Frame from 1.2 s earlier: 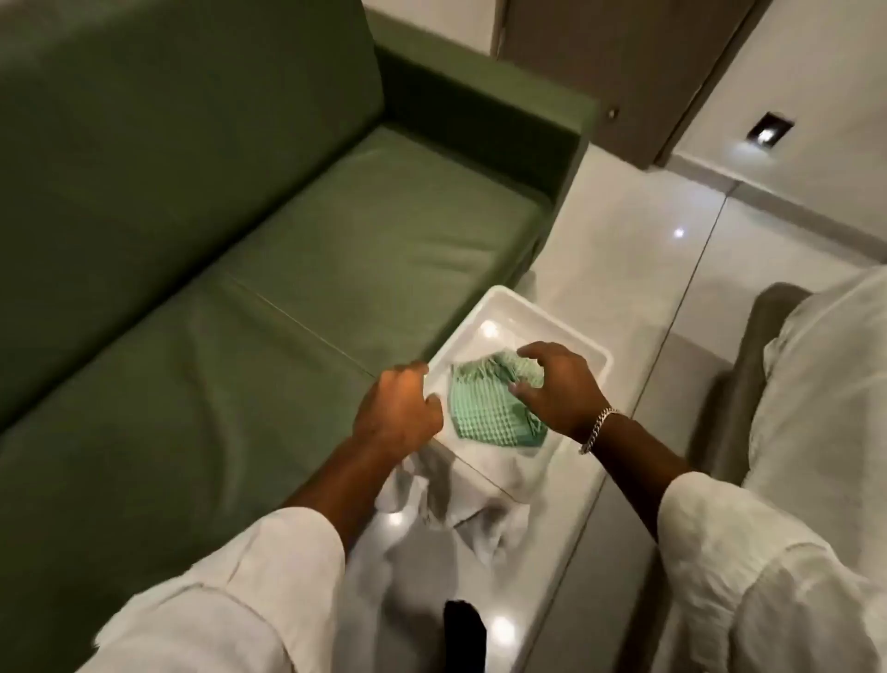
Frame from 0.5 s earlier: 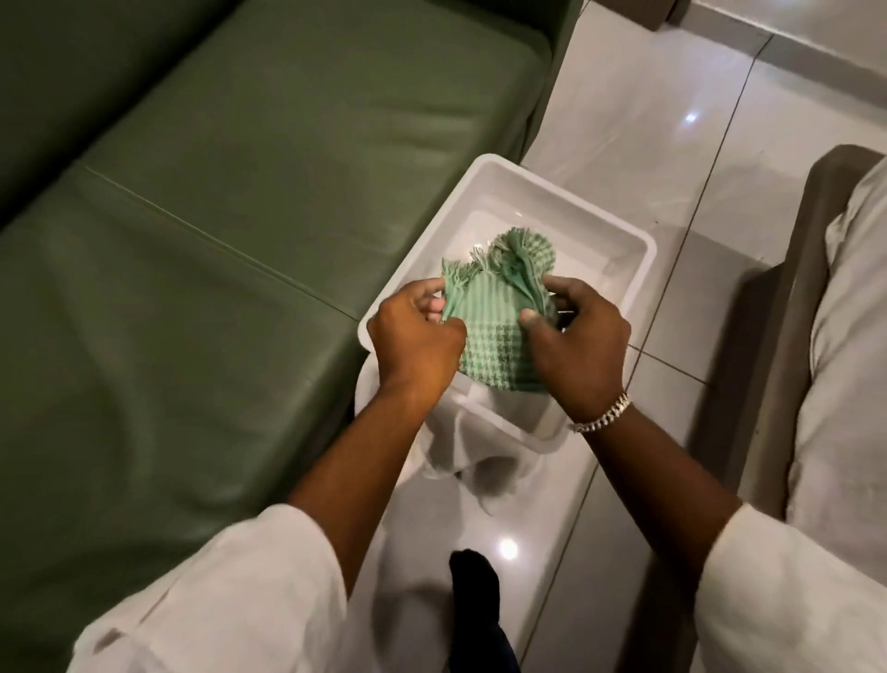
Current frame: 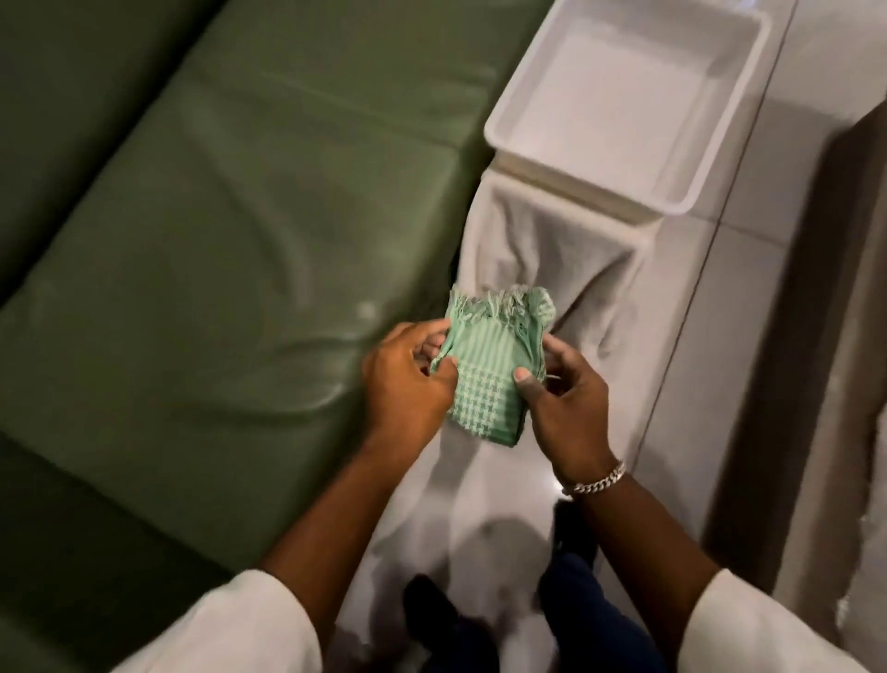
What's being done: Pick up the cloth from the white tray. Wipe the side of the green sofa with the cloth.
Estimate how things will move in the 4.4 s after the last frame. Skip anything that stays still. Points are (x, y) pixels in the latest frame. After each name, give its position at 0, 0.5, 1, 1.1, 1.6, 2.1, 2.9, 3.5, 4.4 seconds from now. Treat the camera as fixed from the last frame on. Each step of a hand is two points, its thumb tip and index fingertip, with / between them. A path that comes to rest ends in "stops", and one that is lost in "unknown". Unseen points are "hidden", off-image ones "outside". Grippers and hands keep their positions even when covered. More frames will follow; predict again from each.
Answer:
green checkered cloth: (492, 364) (390, 499) (356, 482) (353, 476) (361, 466) (365, 466) (374, 462) (394, 425) (412, 379)
left hand: (448, 363)/(450, 321) (366, 515)/(369, 490) (333, 506)/(343, 474) (327, 492)/(335, 444) (365, 452)/(329, 396) (370, 450)/(333, 393) (391, 435)/(366, 367) (412, 408)/(404, 335) (426, 387)/(427, 315)
right hand: (515, 375)/(533, 339) (397, 510)/(401, 489) (375, 448)/(378, 440) (377, 442)/(382, 443) (379, 445)/(392, 439) (376, 450)/(387, 448) (375, 456)/(389, 442) (390, 422)/(414, 400) (400, 376)/(421, 351)

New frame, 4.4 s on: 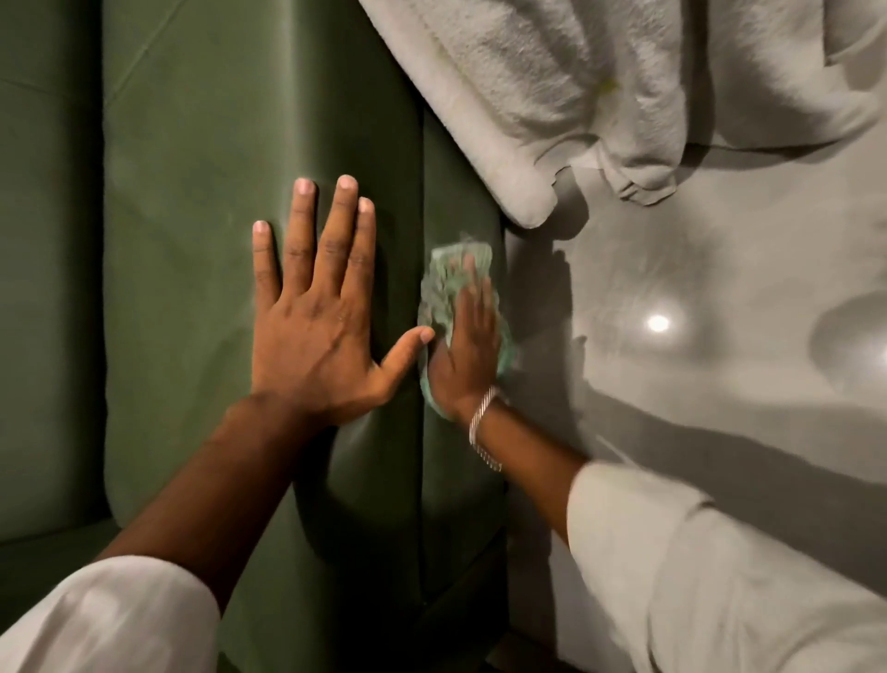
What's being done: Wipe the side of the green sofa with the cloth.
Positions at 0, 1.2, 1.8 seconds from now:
green checkered cloth: (460, 322) (480, 361) hidden
left hand: (431, 325)/(359, 204) (418, 301)/(373, 206) unknown
right hand: (433, 326)/(457, 275) (482, 344)/(492, 339) unknown

